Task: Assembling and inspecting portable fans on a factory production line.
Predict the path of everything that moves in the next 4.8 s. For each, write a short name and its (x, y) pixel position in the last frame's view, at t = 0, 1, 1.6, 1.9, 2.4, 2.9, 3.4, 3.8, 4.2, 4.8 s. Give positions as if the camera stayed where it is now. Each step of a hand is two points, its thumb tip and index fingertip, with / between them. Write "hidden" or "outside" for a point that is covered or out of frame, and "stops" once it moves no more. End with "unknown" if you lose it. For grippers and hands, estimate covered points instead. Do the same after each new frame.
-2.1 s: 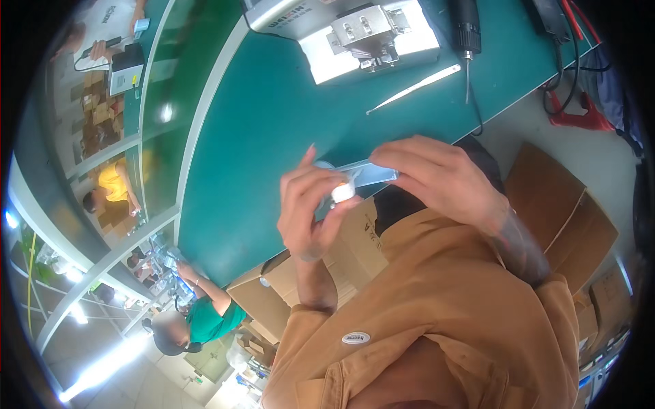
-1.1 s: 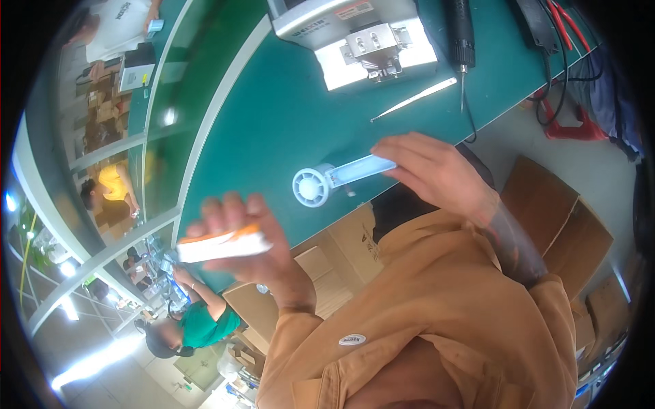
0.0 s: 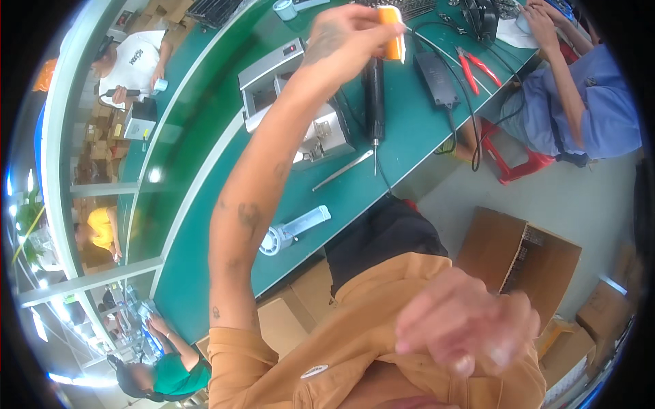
orange and white battery pack: (392, 33) (395, 99) (395, 99) (395, 99) hidden hidden hidden hidden hidden hidden
light blue fan handle: (306, 221) (306, 221) (288, 217) (337, 204) (307, 204) (331, 179) (345, 182) (341, 176) (338, 173) (346, 177)
round light blue fan head: (272, 240) (272, 240) (276, 246) (301, 235) (283, 238) (325, 223) (330, 223) (329, 221) (328, 220) (334, 221)
black electric screwdriver: (375, 97) (375, 97) (393, 75) (430, 137) (425, 258) (405, 269) (305, 254) (279, 235) (301, 222) (315, 225)
left hand: (406, 33)/(387, 27) (288, 240)/(274, 217) (298, 243)/(268, 229) (321, 229)/(282, 227) (307, 240)/(276, 224) (339, 232)/(315, 197) (345, 233)/(324, 197) (345, 231)/(323, 197) (343, 229)/(321, 194) (350, 231)/(327, 197)
right hand: (445, 365)/(490, 344) (408, 138)/(414, 122) (388, 96)/(412, 69) (436, 150)/(453, 69) (561, 291)/(488, 214) (498, 322)/(492, 163) (371, 274)/(324, 237) (376, 280)/(286, 205) (437, 287)/(299, 209) (457, 281)/(301, 189)

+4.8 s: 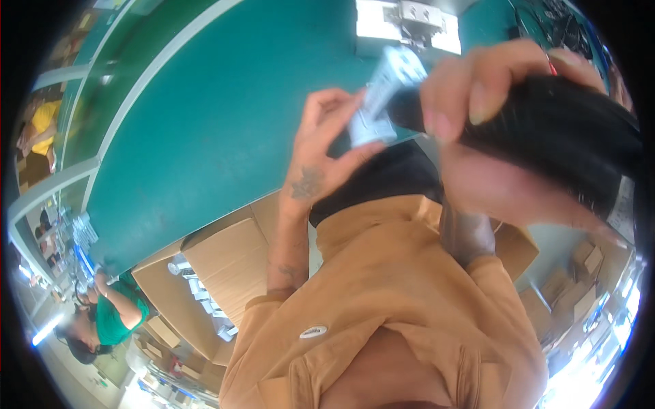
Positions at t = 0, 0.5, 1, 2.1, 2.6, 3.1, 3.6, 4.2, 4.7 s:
light blue fan handle: (392, 80) (380, 67) (381, 74) (265, 56) (298, 63) (341, 81) (336, 78) (334, 84) (332, 74)
round light blue fan head: (372, 126) (366, 121) (366, 122) (295, 109) (308, 114) (316, 122) stops
black electric screwdriver: (527, 128) (544, 122) (544, 142) (538, 132) (510, 130) (524, 165) (489, 96) (495, 112) (544, 155)
left hand: (376, 144)/(367, 93) (373, 133)/(360, 85) (372, 136)/(360, 89) (291, 109)/(267, 82) (305, 122)/(284, 90) (327, 138)/(309, 94) (325, 136)/(309, 94) stops
right hand: (597, 250)/(532, 70) (597, 205)/(538, 38) (564, 210)/(541, 104) (572, 135)/(566, 110) (559, 150)/(536, 111) unknown

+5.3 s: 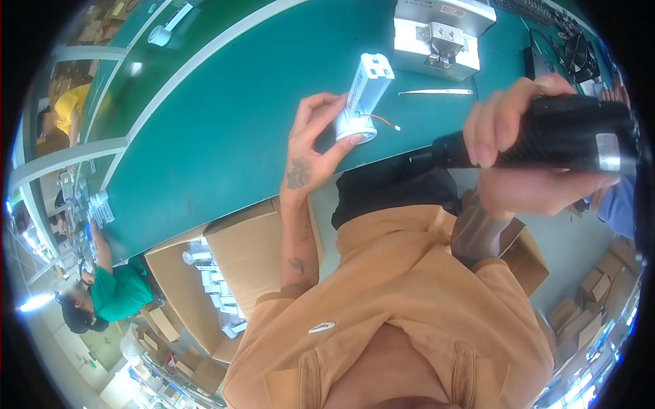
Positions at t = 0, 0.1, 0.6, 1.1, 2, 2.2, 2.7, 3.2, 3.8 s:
light blue fan handle: (369, 84) (373, 88) (373, 85) (376, 96) (379, 107) (382, 103) (376, 95) (352, 85) (408, 97)
round light blue fan head: (354, 127) (357, 130) (354, 123) (355, 131) (353, 135) (355, 131) (355, 132) (347, 129) (357, 145)
black electric screwdriver: (532, 138) (523, 118) (512, 146) (508, 123) (498, 139) (501, 129) (539, 128) (547, 104) (480, 46)
left hand: (355, 138)/(344, 101) (359, 141)/(348, 103) (357, 137)/(347, 98) (361, 147)/(352, 106) (362, 152)/(355, 112) (363, 150)/(355, 109) (361, 146)/(352, 106) (349, 138)/(335, 102) (354, 144)/(353, 109)
right hand: (616, 178)/(538, 62) (590, 117)/(483, 86) (581, 184)/(526, 83) (581, 204)/(544, 66) (564, 223)/(491, 92) (571, 210)/(502, 90) (601, 130)/(526, 75) (594, 106)/(545, 57) (431, 89)/(423, 66)

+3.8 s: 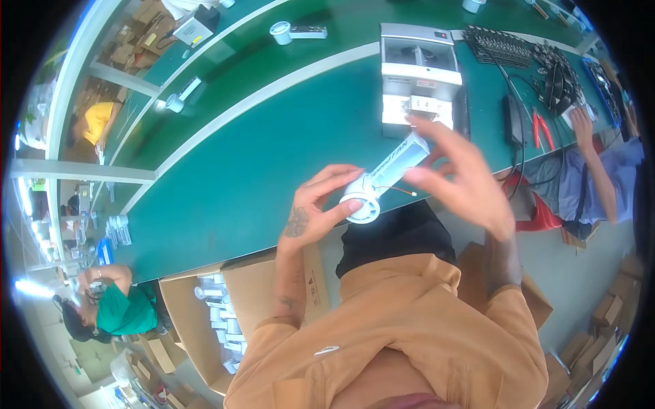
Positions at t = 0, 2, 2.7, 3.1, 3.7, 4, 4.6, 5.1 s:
light blue fan handle: (400, 161) (508, 100) (512, 83) hidden hidden hidden hidden hidden
round light blue fan head: (360, 200) (321, 173) (325, 177) (329, 172) (373, 150) (510, 116) (593, 75) (579, 78)
left hand: (358, 199)/(358, 170) (297, 160)/(316, 151) (301, 165)/(319, 156) (309, 158)/(326, 152) (352, 144)/(367, 118) (448, 213)/(429, 145) (368, 207)/(376, 201) (365, 200)/(374, 200)
right hand: (414, 154)/(411, 134) (527, 116)/(506, 95) (525, 94)/(509, 74) unknown

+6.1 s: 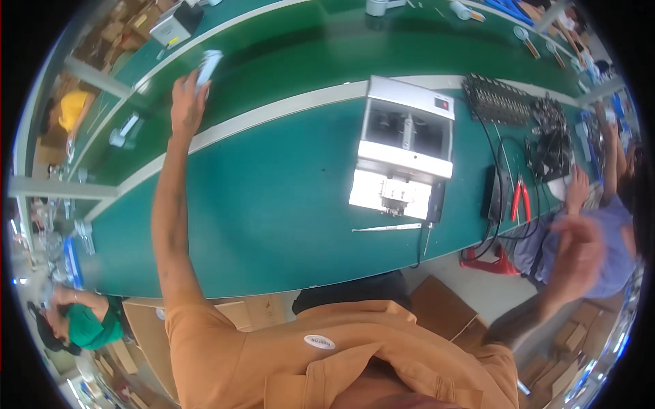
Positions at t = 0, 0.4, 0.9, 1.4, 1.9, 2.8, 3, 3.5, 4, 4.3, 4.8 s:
black electric screwdriver: (437, 199) (437, 199) (437, 199) (437, 199) (437, 199) (497, 238) (500, 249) (484, 289) (489, 307) (439, 189) (460, 249)
metal tweezers: (389, 227) (389, 227) (389, 227) (370, 231) (510, 156) stops
light blue fan with exposed circuit board: (205, 72) (329, 251) (365, 239) stops
left hand: (208, 86)/(199, 71) (303, 243)/(320, 222) (308, 249)/(330, 232) (308, 260)/(323, 240) (312, 258)/(325, 240) (343, 240)/(356, 222) (343, 238)/(359, 221) (335, 237)/(360, 221) (340, 232)/(367, 217) stops
right hand: (583, 234)/(578, 209) (443, 169)/(463, 151) (432, 233)/(431, 218) (392, 244)/(387, 226) (524, 155)/(527, 151) (521, 228)/(514, 196) (524, 233)/(509, 195) (536, 262)/(490, 235) (567, 313)/(552, 208) (493, 198)/(440, 118) (524, 260)/(481, 167)

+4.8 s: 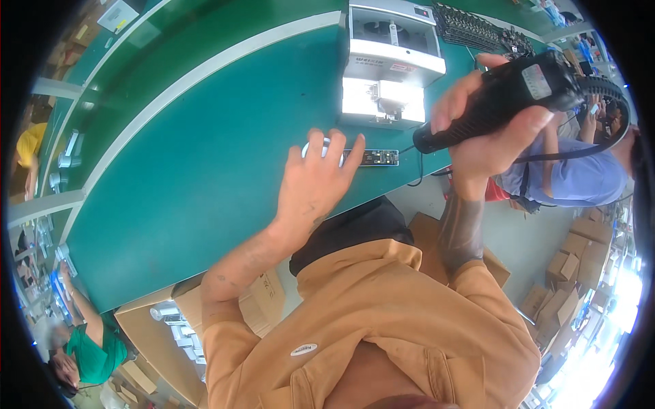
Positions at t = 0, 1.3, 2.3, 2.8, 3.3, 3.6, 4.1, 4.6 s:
black electric screwdriver: (496, 102) (476, 101) (470, 53) (494, 108) (490, 135) (521, 107) (479, 64) (430, 54)
left hand: (330, 162)/(356, 138) (328, 162)/(363, 137) (329, 159)/(365, 136) (329, 156)/(367, 135) (331, 158)/(366, 134) (338, 161)/(358, 134) (346, 173)/(329, 120) (348, 170)/(331, 122)
right hand: (552, 121)/(474, 50) (527, 131)/(455, 68) (534, 66)/(445, 10) (545, 135)/(474, 66) (531, 182)/(461, 95) (581, 189)/(531, 55) (535, 97)/(433, 22) (473, 76)/(378, 30)

